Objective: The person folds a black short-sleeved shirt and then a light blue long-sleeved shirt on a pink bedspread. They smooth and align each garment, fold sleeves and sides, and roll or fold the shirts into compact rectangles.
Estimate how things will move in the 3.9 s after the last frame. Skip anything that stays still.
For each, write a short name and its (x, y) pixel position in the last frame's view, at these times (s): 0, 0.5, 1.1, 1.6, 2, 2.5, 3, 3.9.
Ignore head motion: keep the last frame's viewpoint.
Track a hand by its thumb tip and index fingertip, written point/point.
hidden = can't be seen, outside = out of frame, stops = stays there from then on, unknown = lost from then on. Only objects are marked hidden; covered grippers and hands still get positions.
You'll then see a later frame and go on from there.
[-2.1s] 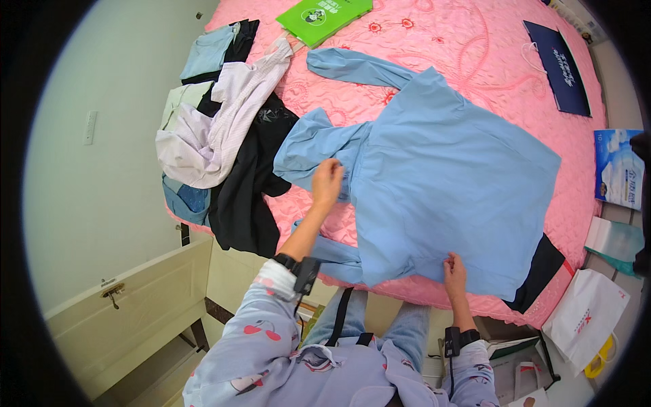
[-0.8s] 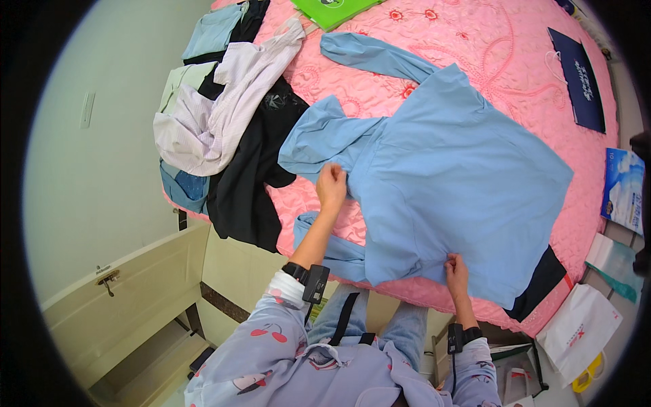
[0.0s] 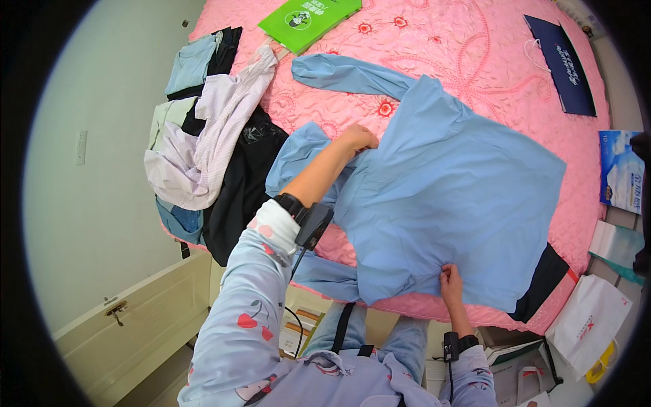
light blue hooded shirt: (446, 197) (442, 195) (457, 197) (466, 206) (456, 209) (449, 210) (454, 212) (441, 202)
left hand: (375, 145)/(375, 142) (369, 120)/(363, 117) (423, 122)/(432, 109) (432, 150)/(445, 131) (398, 254)/(413, 238) (391, 288)/(407, 273) (387, 285)/(402, 268) (352, 254)/(347, 256)
right hand: (443, 273)/(444, 269) (441, 273)/(445, 269) (436, 274)/(440, 270) (492, 303)/(495, 299) (509, 300)/(514, 298) (505, 297)/(508, 297) (511, 307)/(516, 300) (512, 301)/(511, 299)

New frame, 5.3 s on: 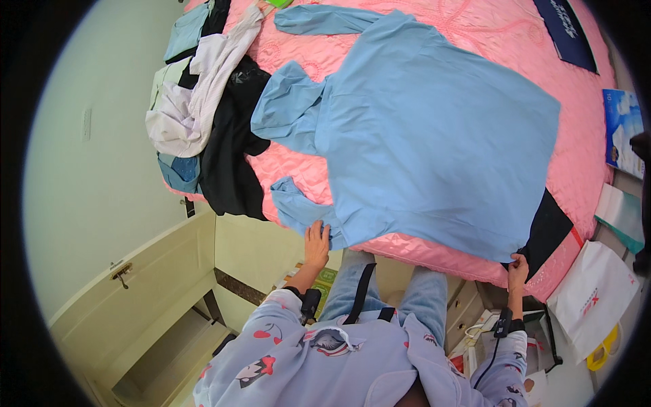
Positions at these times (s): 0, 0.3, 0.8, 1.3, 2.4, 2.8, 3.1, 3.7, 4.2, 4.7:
light blue hooded shirt: (432, 144) (431, 142) (432, 141) (434, 139) (436, 138) (441, 125) (437, 124) (445, 120) (434, 121) (431, 122)
left hand: (323, 245)/(327, 226) (320, 237)/(323, 231) (322, 156)/(317, 163) (354, 162)/(364, 141) (312, 244)/(323, 243) (329, 81)/(336, 81) (349, 152)/(338, 136) (340, 129)/(334, 125) (324, 171)/(317, 160) (385, 145)/(384, 137)
right hand: (512, 266)/(513, 257) (512, 264)/(513, 258) (511, 263)/(512, 258) (511, 263)/(512, 257) (532, 246)/(532, 243) (541, 203)/(539, 200) (538, 203)/(537, 198) (537, 199)/(538, 199) (529, 218)/(535, 212) (525, 210)/(531, 203)

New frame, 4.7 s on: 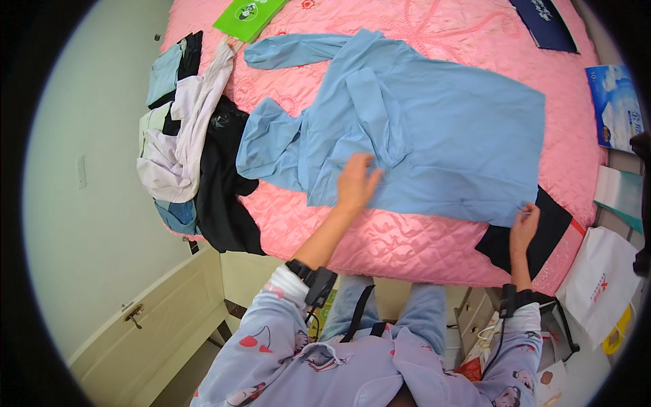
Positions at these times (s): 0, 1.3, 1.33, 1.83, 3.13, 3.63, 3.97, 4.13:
light blue hooded shirt: (415, 137) (415, 128) (415, 130) (417, 131) (414, 131) (424, 138) (430, 135) (431, 135)
left hand: (369, 172)/(367, 165) (339, 162)/(339, 158) (339, 163)/(338, 158) (337, 162)/(336, 159) (335, 161)/(337, 157) (325, 162)/(331, 156) (340, 173)/(340, 169) (353, 160)/(355, 163)
right hand: (521, 212)/(526, 203) (572, 133)/(572, 127) (571, 133)/(570, 129) (576, 147)/(575, 154) (582, 136)/(580, 135) (539, 209)/(538, 205) (535, 200)/(528, 205) (525, 199)/(523, 206)

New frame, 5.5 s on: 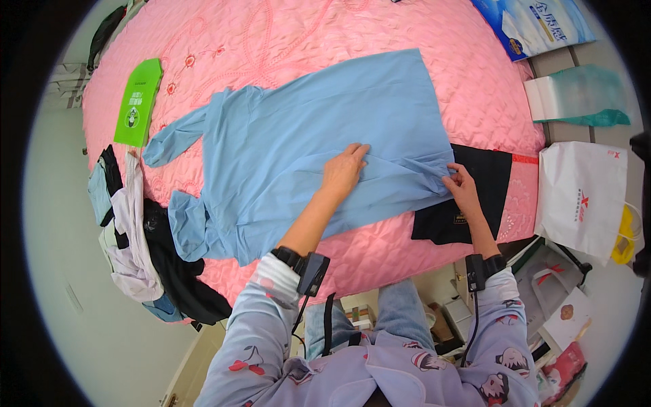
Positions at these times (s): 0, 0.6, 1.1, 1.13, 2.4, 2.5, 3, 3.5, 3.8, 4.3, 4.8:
light blue hooded shirt: (325, 155) (332, 145) (327, 146) (326, 146) (310, 160) (310, 160) (310, 160) (315, 161) (315, 162) (308, 185) (310, 190)
left hand: (360, 163)/(364, 152) (349, 188)/(352, 185) (337, 183)/(341, 163) (338, 190)/(341, 168) (251, 253)/(236, 234) (247, 248)/(232, 229) (202, 145)/(192, 136) (205, 144)/(186, 133) (201, 141)/(192, 135) (168, 262)/(162, 251) (231, 296)/(205, 267)
right hand: (443, 180)/(445, 166) (445, 199)/(440, 189) (452, 173)/(450, 173) (450, 174)/(448, 175) (486, 225)/(482, 216) (516, 269)/(514, 270) (442, 92)/(437, 74) (409, 81)/(409, 47) (423, 84)/(418, 72) (435, 126)/(438, 120) (437, 145)/(436, 133)

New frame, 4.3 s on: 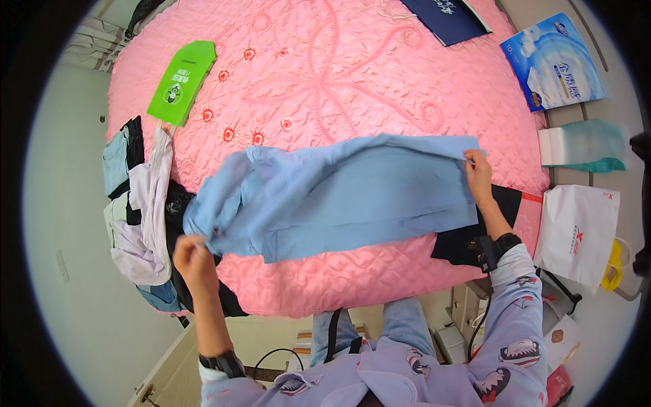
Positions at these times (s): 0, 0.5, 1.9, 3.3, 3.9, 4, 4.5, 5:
light blue hooded shirt: (356, 195) (352, 202) (350, 195) (356, 196) (369, 195) (369, 195) (371, 191) (374, 190)
left hand: (205, 245)/(200, 233) (266, 290)/(243, 257) (254, 169)/(251, 175) (276, 195)/(271, 176) (291, 198)/(282, 174) (291, 198)/(281, 175) stops
right hand: (465, 161)/(468, 157) (462, 178)/(463, 167) (447, 194)/(451, 172) (473, 195)/(472, 185) (456, 170)/(459, 172) (453, 170)/(455, 170) (456, 154)/(452, 151) (459, 149)/(459, 136)

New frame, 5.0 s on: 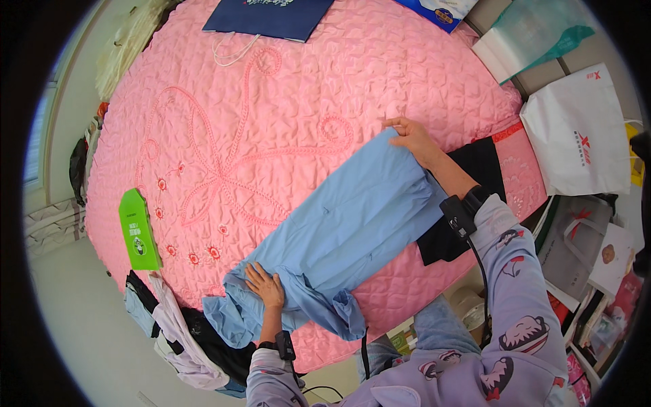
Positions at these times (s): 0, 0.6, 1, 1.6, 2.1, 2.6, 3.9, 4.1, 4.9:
light blue hooded shirt: (332, 234) (332, 231) (324, 232) (325, 235) (321, 243) (312, 262) (310, 255) (309, 255) (312, 267)
right hand: (390, 140)/(383, 123) (403, 162)/(404, 153) (414, 177)/(421, 159) (431, 184)/(433, 171) (387, 175)/(383, 143) (370, 267)/(357, 264) (440, 320)/(442, 313) (430, 319)/(431, 315) (446, 320)/(448, 313)

